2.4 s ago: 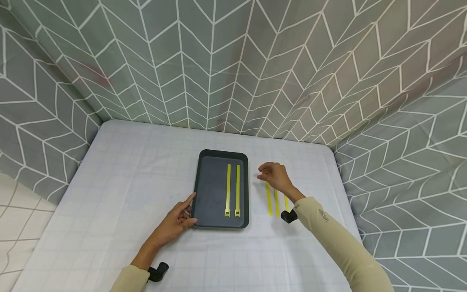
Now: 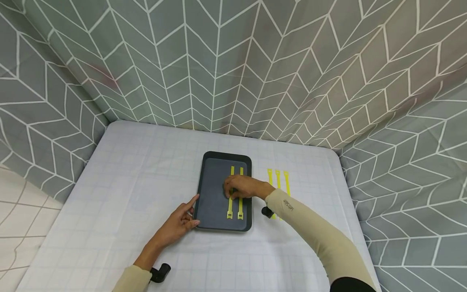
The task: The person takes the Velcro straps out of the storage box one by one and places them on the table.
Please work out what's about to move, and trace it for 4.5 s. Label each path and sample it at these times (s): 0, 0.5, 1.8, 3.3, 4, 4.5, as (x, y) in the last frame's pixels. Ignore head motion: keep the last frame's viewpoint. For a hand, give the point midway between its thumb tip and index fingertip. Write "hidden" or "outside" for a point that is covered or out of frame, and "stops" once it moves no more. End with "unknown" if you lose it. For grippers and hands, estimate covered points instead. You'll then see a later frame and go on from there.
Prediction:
yellow Velcro strap: (231, 193) (230, 193) (232, 184) (263, 184) (264, 192) (264, 192)
right hand: (227, 202) (227, 200) (227, 187) (262, 179) (264, 187) (264, 188)

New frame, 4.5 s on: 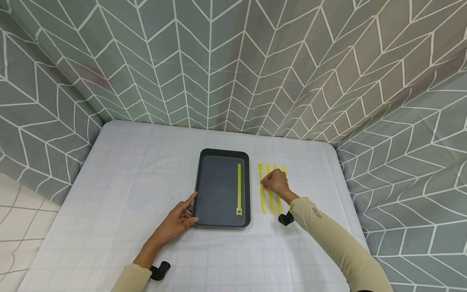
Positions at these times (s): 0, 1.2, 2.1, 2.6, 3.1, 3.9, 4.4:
right hand: (261, 184) (262, 182) (252, 172) (240, 177) (234, 193) (235, 198) (236, 198)

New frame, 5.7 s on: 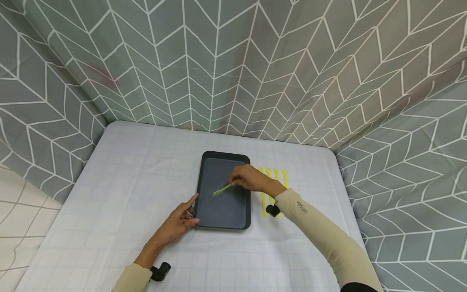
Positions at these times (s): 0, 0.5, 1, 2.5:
yellow Velcro strap: (233, 183) (247, 173) (260, 178) (255, 192)
right hand: (229, 186) (242, 171) (259, 174) (254, 188)

